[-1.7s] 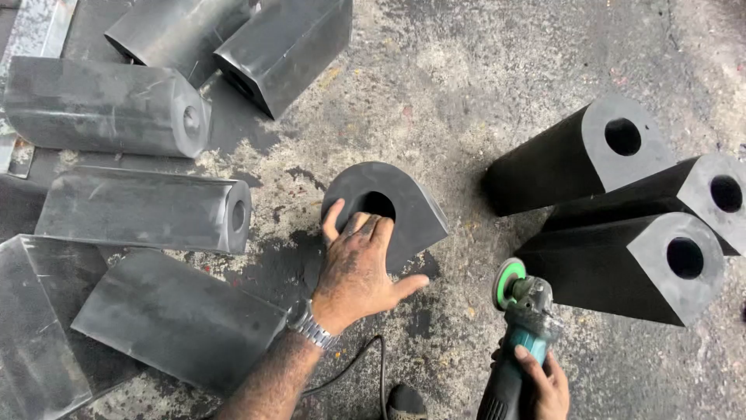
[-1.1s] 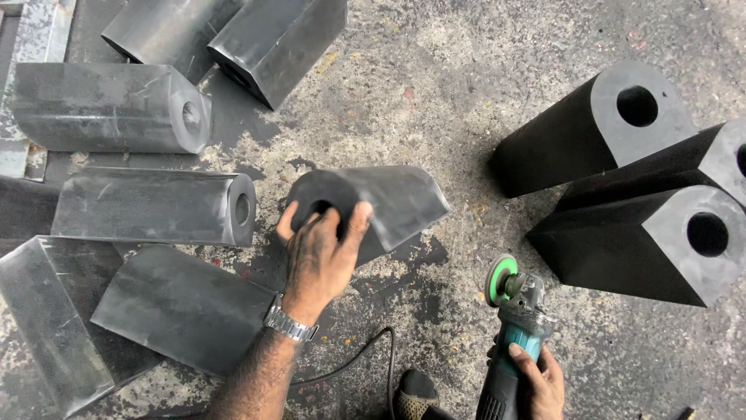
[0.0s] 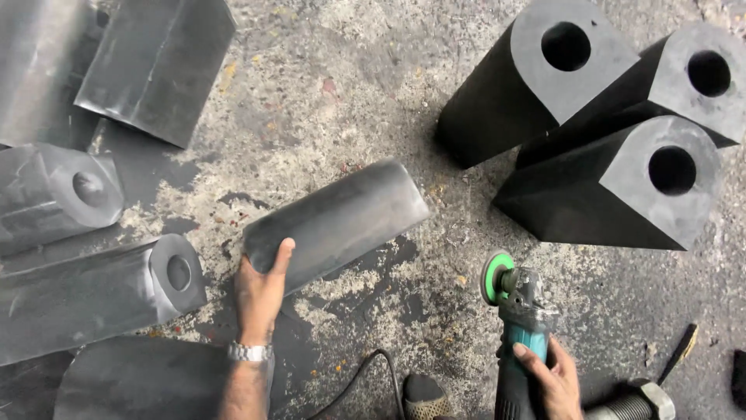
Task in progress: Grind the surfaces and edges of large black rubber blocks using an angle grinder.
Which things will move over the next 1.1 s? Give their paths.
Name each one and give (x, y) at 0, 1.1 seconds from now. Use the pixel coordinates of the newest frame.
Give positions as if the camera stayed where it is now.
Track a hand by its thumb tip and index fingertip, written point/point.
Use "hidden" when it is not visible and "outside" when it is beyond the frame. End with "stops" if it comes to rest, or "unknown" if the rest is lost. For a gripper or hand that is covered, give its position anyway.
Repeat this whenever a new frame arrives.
teal angle grinder with green disc: (522, 327) (532, 345)
left hand: (291, 250)/(279, 240) (347, 267)/(326, 220)
right hand: (521, 350)/(522, 331) (525, 373)/(536, 351)

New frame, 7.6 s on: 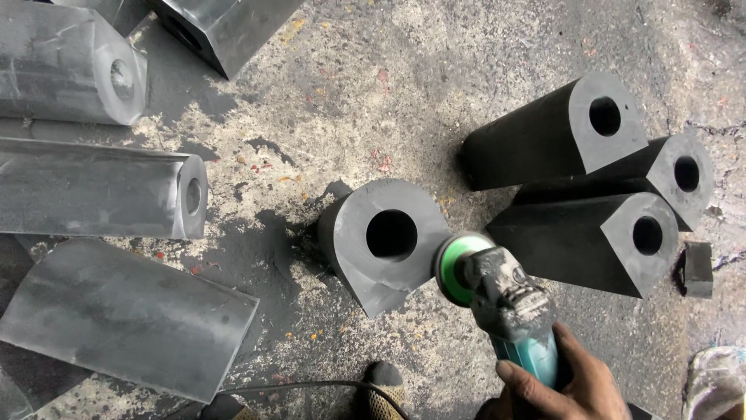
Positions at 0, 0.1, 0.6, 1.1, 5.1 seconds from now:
teal angle grinder with green disc: (515, 321) (499, 306) (495, 268) (480, 250) (449, 236)
left hand: (538, 358)/(499, 371) (535, 346)/(491, 365) (526, 398)/(532, 352) unknown
right hand: (506, 360)/(549, 325) (495, 351)/(532, 313) (484, 316)/(510, 271) (466, 293)/(493, 256) (436, 289)/(478, 237)

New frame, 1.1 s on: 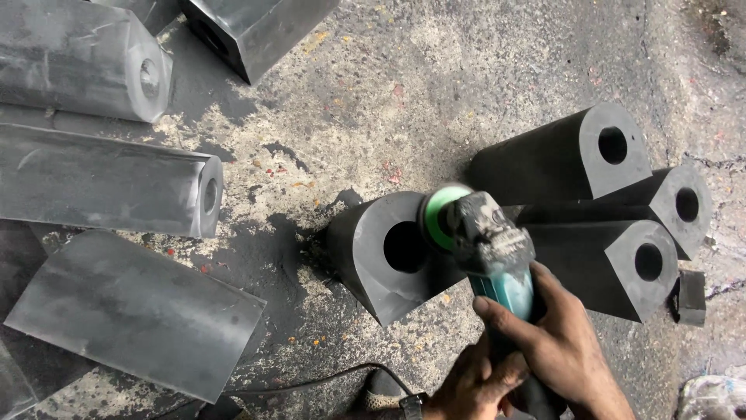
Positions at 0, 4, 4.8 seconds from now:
teal angle grinder with green disc: (498, 268) (468, 252) (504, 241)
right hand: (484, 309)/(509, 274) (455, 304)/(495, 255) (488, 278)/(515, 251)

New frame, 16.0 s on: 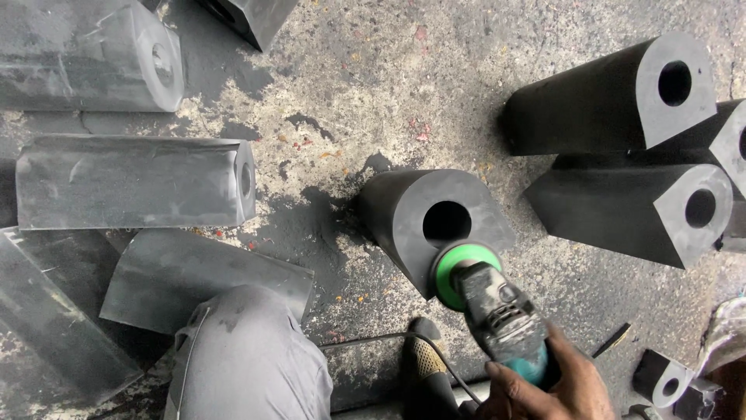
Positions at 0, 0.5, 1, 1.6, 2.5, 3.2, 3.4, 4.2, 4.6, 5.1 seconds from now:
black rubber block with a hole: (431, 225) (431, 225) (431, 225) (418, 233) (423, 237) (426, 237) (426, 238) (430, 238) (427, 240) (417, 212)
teal angle grinder with green disc: (509, 333) (524, 330) (570, 339) (530, 299) (546, 313) (559, 307) (553, 290) (568, 279) (578, 331) hidden
right hand: (500, 366)/(528, 323) (512, 366)/(534, 326) (543, 362)/(570, 344) (505, 324)/(536, 305) (516, 338)/(546, 316) (536, 332)/(567, 342) (528, 313)/(556, 316) (544, 305)/(569, 300) (577, 351)/(581, 333) unknown

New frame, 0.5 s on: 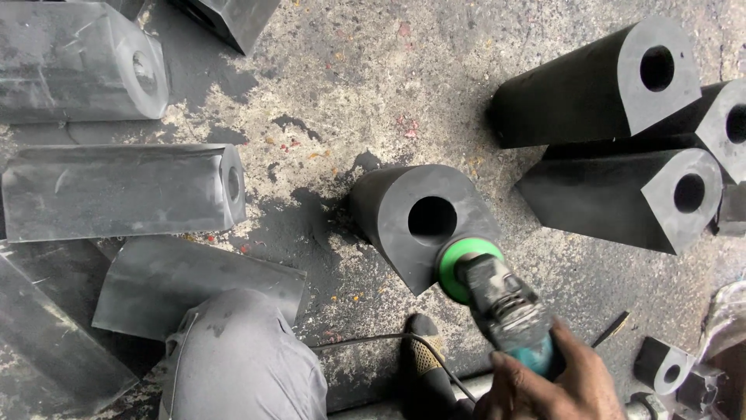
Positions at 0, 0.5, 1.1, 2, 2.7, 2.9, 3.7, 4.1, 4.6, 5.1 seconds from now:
black rubber block with a hole: (420, 222) (420, 222) (407, 230) (412, 234) (416, 234) (416, 235) (420, 235) (417, 237) (407, 209) (398, 224)
teal angle grinder with green disc: (514, 323) (560, 331) (519, 291) (535, 305) (549, 299) (541, 281) (556, 270) (571, 322) hidden hidden
right hand: (502, 359)/(525, 318) (534, 354)/(562, 335) (494, 317)/(526, 297) (506, 331)/(536, 308) (526, 325)/(559, 333) (517, 306)/(547, 307) (532, 297)/(559, 291) (570, 342)/(574, 324) unknown

